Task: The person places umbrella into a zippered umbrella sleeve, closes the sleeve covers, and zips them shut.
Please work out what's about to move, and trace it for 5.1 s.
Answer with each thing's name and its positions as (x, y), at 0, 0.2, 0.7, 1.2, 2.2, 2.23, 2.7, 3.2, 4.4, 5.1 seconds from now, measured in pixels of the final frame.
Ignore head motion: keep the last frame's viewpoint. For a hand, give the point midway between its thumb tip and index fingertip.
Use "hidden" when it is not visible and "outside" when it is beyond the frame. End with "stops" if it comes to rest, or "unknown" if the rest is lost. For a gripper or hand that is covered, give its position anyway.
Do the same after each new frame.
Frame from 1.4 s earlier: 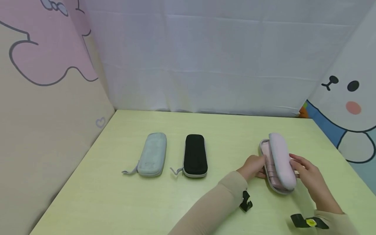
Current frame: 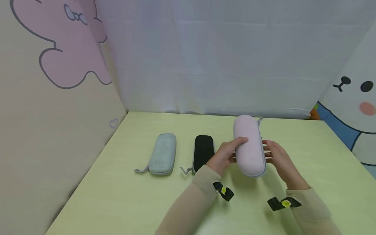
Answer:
pink zippered umbrella case: (250, 146) (246, 147) (238, 145) (237, 146) (235, 143) (235, 143) (237, 142) (234, 141) (224, 136) (223, 136)
left hand: (245, 141) (241, 141) (236, 137) (233, 138) (230, 135) (230, 135) (233, 137) (231, 135) (219, 131) (217, 130)
right hand: (264, 140) (255, 138) (254, 138) (251, 143) (251, 149) (251, 149) (254, 150) (252, 151) (248, 161) (245, 162)

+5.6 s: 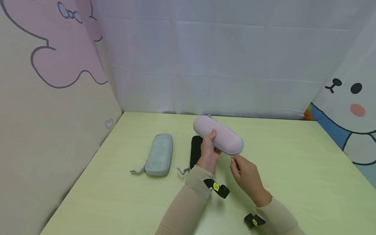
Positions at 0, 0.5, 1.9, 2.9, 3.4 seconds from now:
pink zippered umbrella case: hidden (223, 134) (240, 138) stops

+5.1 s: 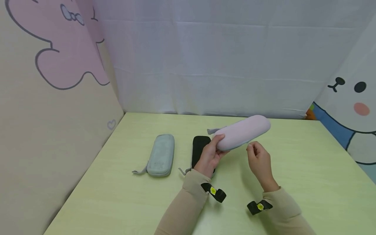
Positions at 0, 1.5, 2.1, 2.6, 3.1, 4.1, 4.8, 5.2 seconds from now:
pink zippered umbrella case: hidden (238, 130) (231, 131) (226, 136) (222, 136) (218, 134) stops

